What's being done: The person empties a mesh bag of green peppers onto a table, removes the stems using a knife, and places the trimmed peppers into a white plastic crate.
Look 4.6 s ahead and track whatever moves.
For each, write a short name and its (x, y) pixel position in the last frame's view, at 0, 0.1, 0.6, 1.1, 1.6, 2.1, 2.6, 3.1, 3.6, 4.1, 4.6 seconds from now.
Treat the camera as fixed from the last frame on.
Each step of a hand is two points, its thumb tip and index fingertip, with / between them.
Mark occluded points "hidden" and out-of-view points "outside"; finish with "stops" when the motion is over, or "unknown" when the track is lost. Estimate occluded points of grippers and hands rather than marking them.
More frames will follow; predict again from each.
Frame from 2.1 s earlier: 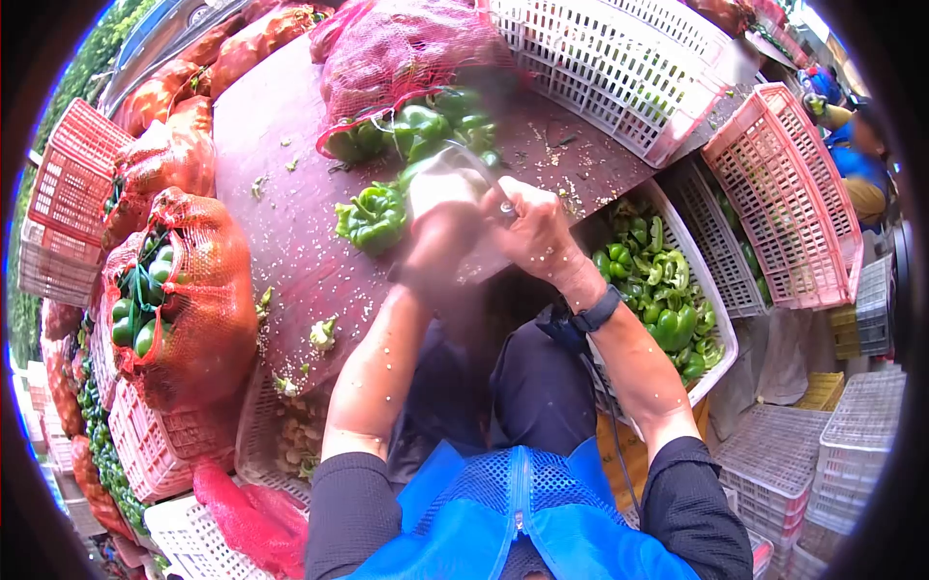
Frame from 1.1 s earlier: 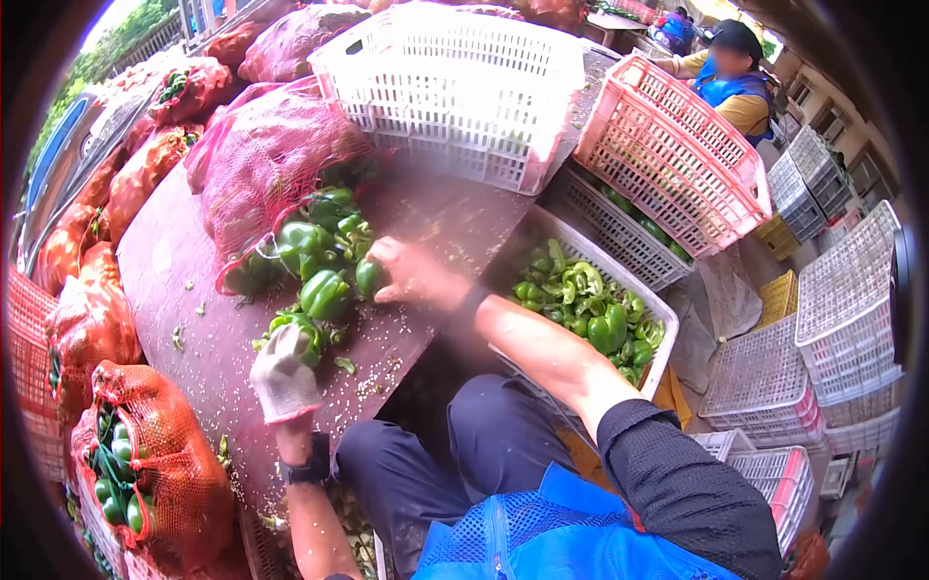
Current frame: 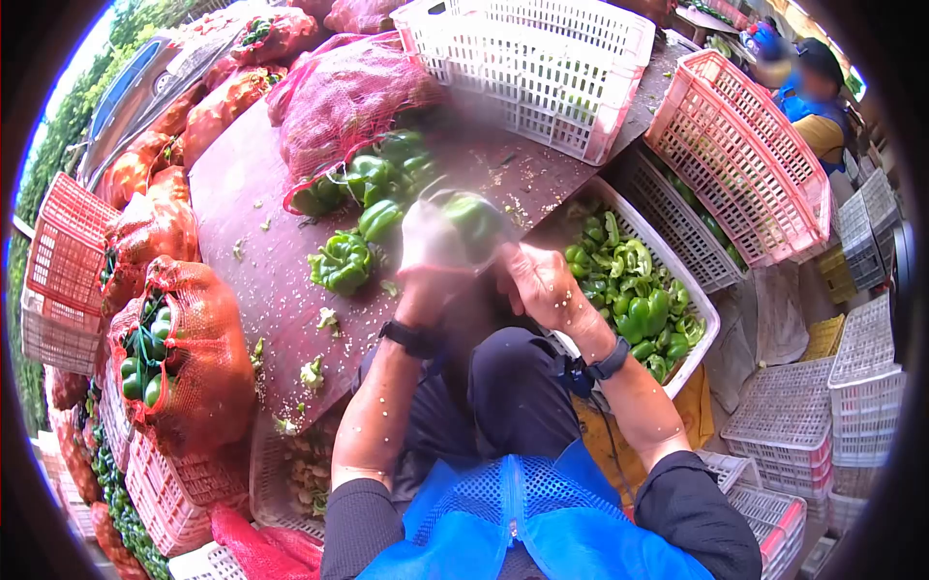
curved knife: (493, 244) (494, 239) (500, 206) (523, 212) (568, 221) (568, 246) (567, 268) (585, 236) (635, 241) (631, 253) (559, 187)
green bell pepper: (467, 222) (463, 217) (480, 226) (496, 249) (509, 261) (519, 248) (550, 278) (569, 252) (576, 250) hidden hidden
left hand: (480, 249)/(440, 208) (471, 238)/(442, 206) (465, 205)/(486, 197) (471, 230)/(480, 216) (500, 235)/(513, 225) (496, 200)/(529, 230) (540, 266)/(545, 255) (561, 250)/(551, 248) (566, 225)/(562, 209) (570, 269)/(567, 246) (467, 202)/(462, 193)
right hand: (508, 253)/(507, 280) (502, 271)/(507, 291) (495, 248)/(489, 210) (500, 261)/(495, 226) (539, 260)/(527, 248) (601, 292)/(603, 276) (573, 280)/(560, 258) (591, 248)/(587, 233) (611, 253)/(619, 242) (597, 267)/(603, 257) (537, 225)/(540, 213)

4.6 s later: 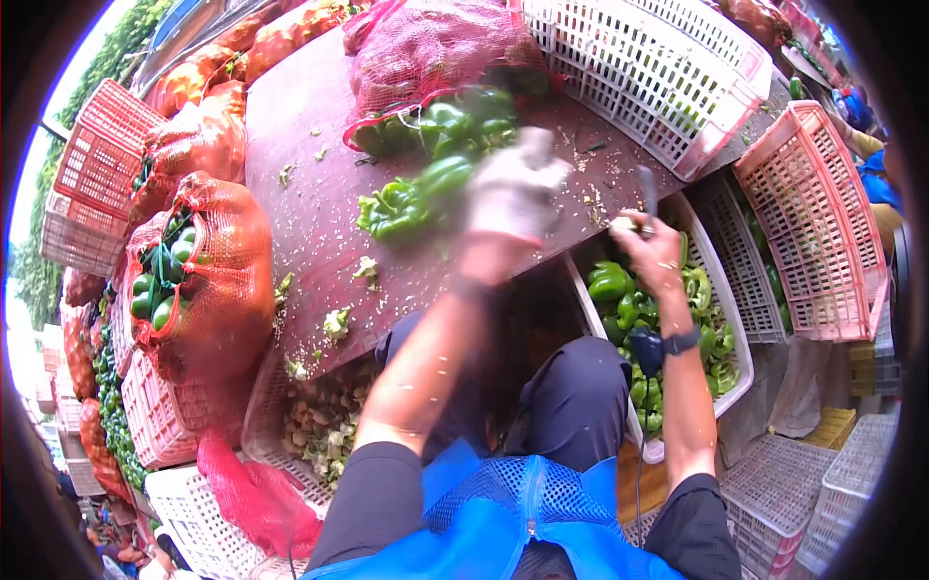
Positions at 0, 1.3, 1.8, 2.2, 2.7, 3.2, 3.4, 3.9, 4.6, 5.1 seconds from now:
curved knife: (649, 196) (523, 246) (611, 201) (612, 232) (627, 219) (675, 238) (740, 271) (665, 216) (704, 252) (732, 282)
smooth green bell pepper: (446, 180) (472, 163) (553, 214) (567, 233) (577, 253) (569, 247) (531, 211) (537, 234) (628, 275) (657, 258)
left hand: (553, 184)/(551, 174) (487, 162)/(487, 137) (562, 204)/(554, 181) (569, 232)/(569, 207) (571, 241)/(568, 217) (549, 223)/(556, 221) (508, 189)/(541, 185) (517, 187)/(547, 200) (635, 284)/(629, 265) (657, 267)/(659, 253)
right hand: (617, 229)/(622, 216) (529, 275)/(528, 293) (563, 237)/(578, 191) (574, 263)/(583, 217) (589, 260)/(584, 242) (619, 256)/(621, 241) (690, 259)/(696, 245) (640, 236)/(654, 227) (632, 292)/(643, 265) (682, 277)/(692, 276)

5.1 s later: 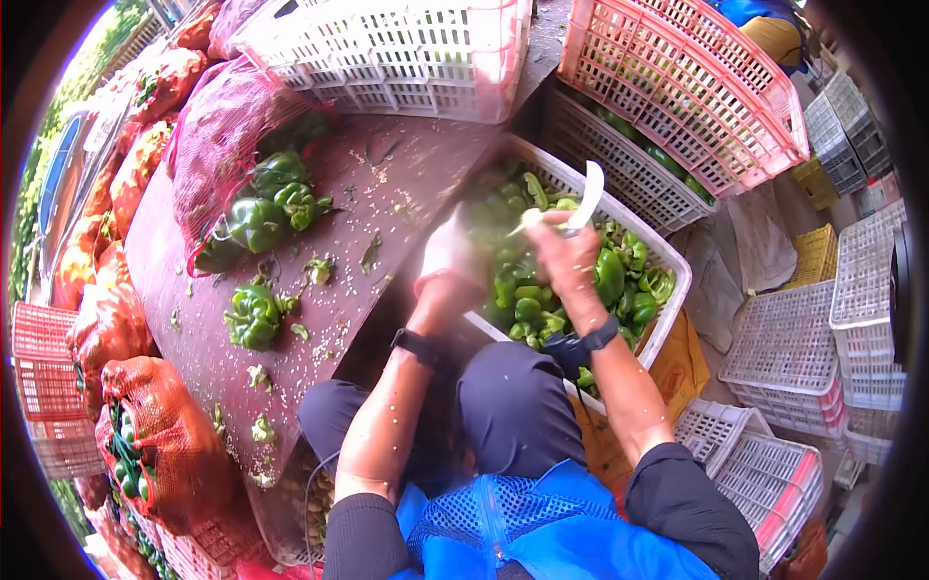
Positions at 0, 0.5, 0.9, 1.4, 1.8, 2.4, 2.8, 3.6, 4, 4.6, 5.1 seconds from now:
curved knife: (589, 200) (621, 216) (613, 192) (377, 159) (367, 161) (352, 165) (405, 158) (474, 151) (600, 132) (612, 192) (555, 194)
small green bell pepper: (298, 204) (298, 204) (298, 204) (298, 204) (293, 194) (352, 200) (395, 199) (432, 195) (453, 178) hidden hidden
left hand: (487, 238)/(483, 222) (535, 183)/(539, 167) (526, 208)/(534, 194) (350, 244)/(356, 219) (265, 295)/(269, 279) (368, 218)/(355, 189) (404, 221)/(382, 190) (428, 184)/(425, 182) (465, 187)/(454, 181) (524, 194)/(525, 183) (540, 195)/(541, 188)
right hand: (526, 228)/(539, 220) (573, 241)/(584, 234) (572, 217)/(579, 211) (369, 219)/(371, 189) (291, 206)/(294, 172) (346, 218)/(342, 188) (396, 216)/(401, 195) (449, 194)/(460, 187) (554, 171)/(567, 165) (576, 214)/(577, 208) (531, 219)/(542, 194)

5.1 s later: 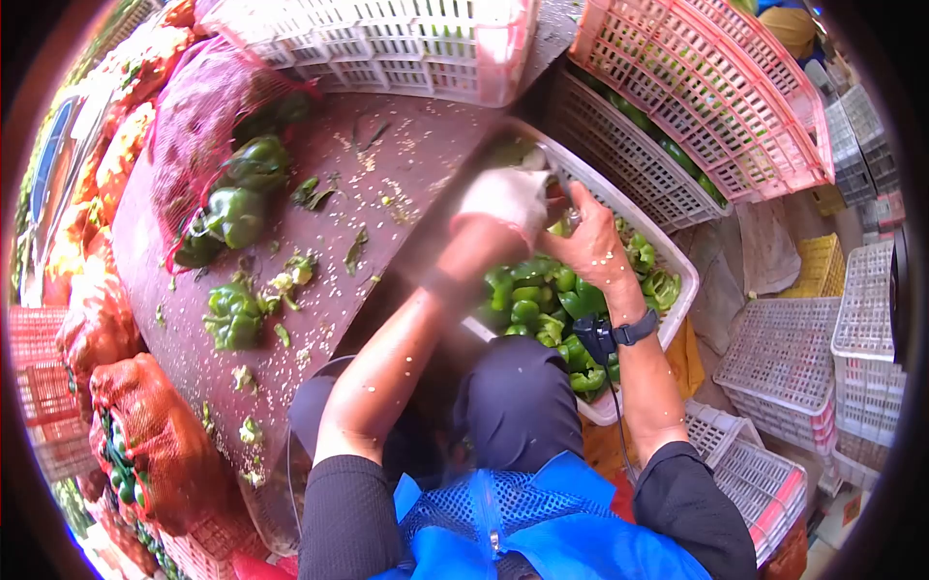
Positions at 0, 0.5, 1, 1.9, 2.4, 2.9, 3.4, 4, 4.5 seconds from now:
curved knife: (563, 196) (476, 184) (448, 216) (217, 275) (221, 238) (449, 220) (666, 233) (604, 212) (609, 214)
wrinkled green bell pepper: (235, 315) (235, 315) (235, 315) (242, 284) (247, 260) (401, 225) (609, 268) (569, 232) (530, 258)
left hand: (546, 197)/(547, 187) (456, 175)/(457, 166) (205, 253)/(206, 240) (222, 299)/(216, 290) (242, 296)/(234, 279) (346, 232)/(338, 210) (533, 197)/(527, 175) (550, 254)/(546, 213) (503, 234)/(499, 219)
right hand: (535, 223)/(549, 194) (465, 228)/(468, 214) (464, 253)/(465, 241) (225, 319)/(234, 296) (230, 297)/(223, 264) (372, 232)/(361, 222) (629, 253)/(618, 241) (555, 251)/(564, 216) (554, 255)/(552, 235)

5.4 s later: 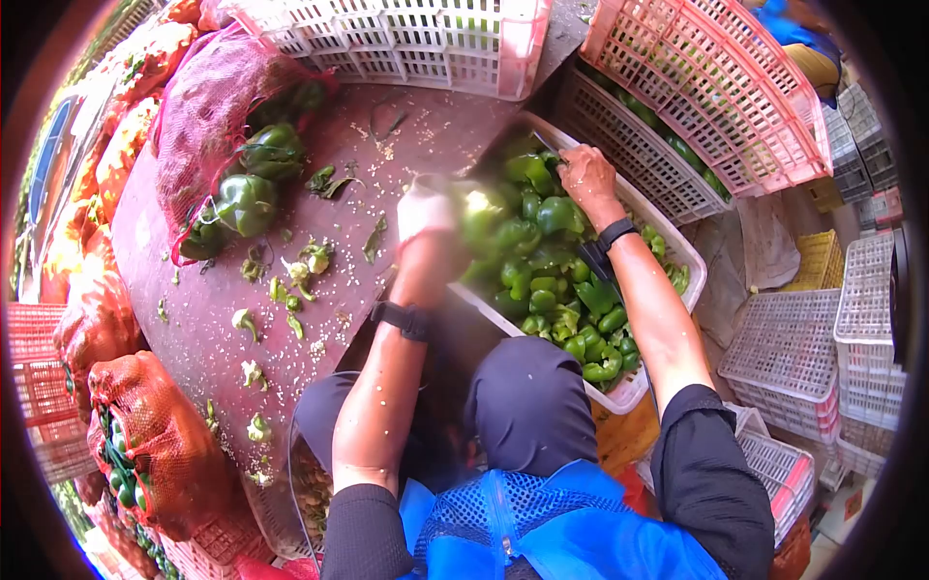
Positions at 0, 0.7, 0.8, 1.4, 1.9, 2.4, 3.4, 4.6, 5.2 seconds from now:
curved knife: (549, 146) (559, 179) (557, 178) (591, 189) (563, 201) (527, 217) (557, 226) (382, 187) hidden
wrinkled green bell pepper: (476, 210) (513, 212) (516, 212) (485, 235) (506, 237) hidden hidden hidden hidden
pile of pepper stems and scraps: (298, 275) (298, 275) (298, 275) (298, 275) (298, 275) (298, 275) (298, 275) (298, 275) (282, 310)
left hand: (458, 193)/(462, 188) (500, 222)/(497, 189) (497, 232)/(504, 202) (471, 233)/(476, 221) (492, 226)/(482, 208) (481, 247)/(489, 222) (530, 246)/(529, 241) (224, 342)/(225, 329) (247, 274)/(251, 247)
right hand: (560, 165)/(566, 153) (519, 224)/(517, 201) (518, 222)/(517, 199) (530, 239)/(523, 219) (513, 258)/(515, 236) (498, 268)/(485, 249) (519, 262)/(513, 248) (403, 233)/(400, 173) (322, 224)/(305, 174)

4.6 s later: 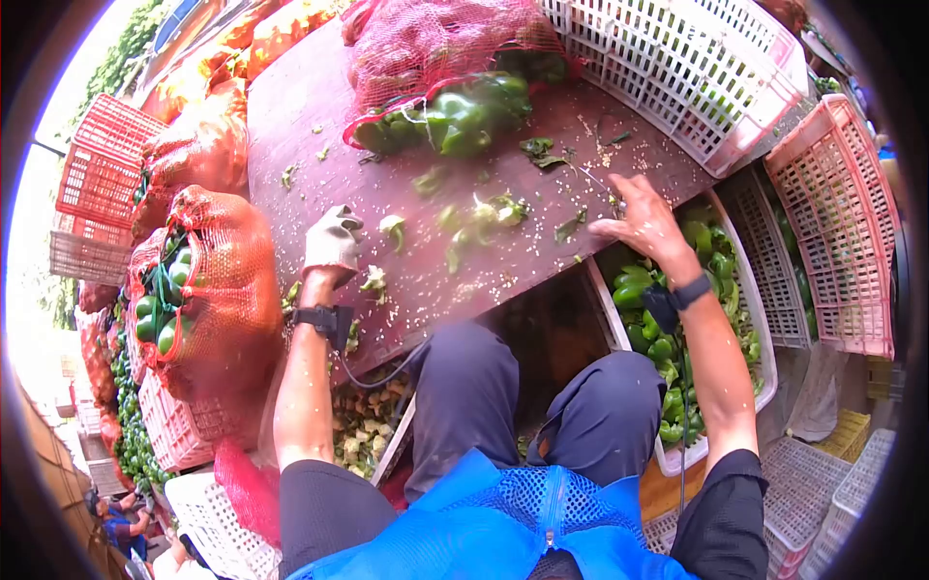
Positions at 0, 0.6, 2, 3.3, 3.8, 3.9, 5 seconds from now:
curved knife: (598, 184) hidden (532, 124) hidden (691, 211) (738, 275) (719, 354)
large green bell pepper: (459, 123) (459, 123) (534, 160) (513, 158) (616, 225) (568, 202) hidden
pile of pepper stems and scraps: (472, 220) (436, 237) (354, 290) stops
left hand: (351, 237)/(359, 225) (416, 187)/(431, 165) (528, 160)/(526, 142) (507, 168)/(510, 140) (564, 234)/(604, 205) (554, 231)/(592, 196) (697, 342)/(689, 324)
right hand: (599, 232)/(617, 182) (529, 184)/(531, 133) (531, 171)/(539, 146) (525, 208)/(563, 134) (652, 283)/(653, 256) (699, 318)/(716, 278) (699, 369)/(699, 354)

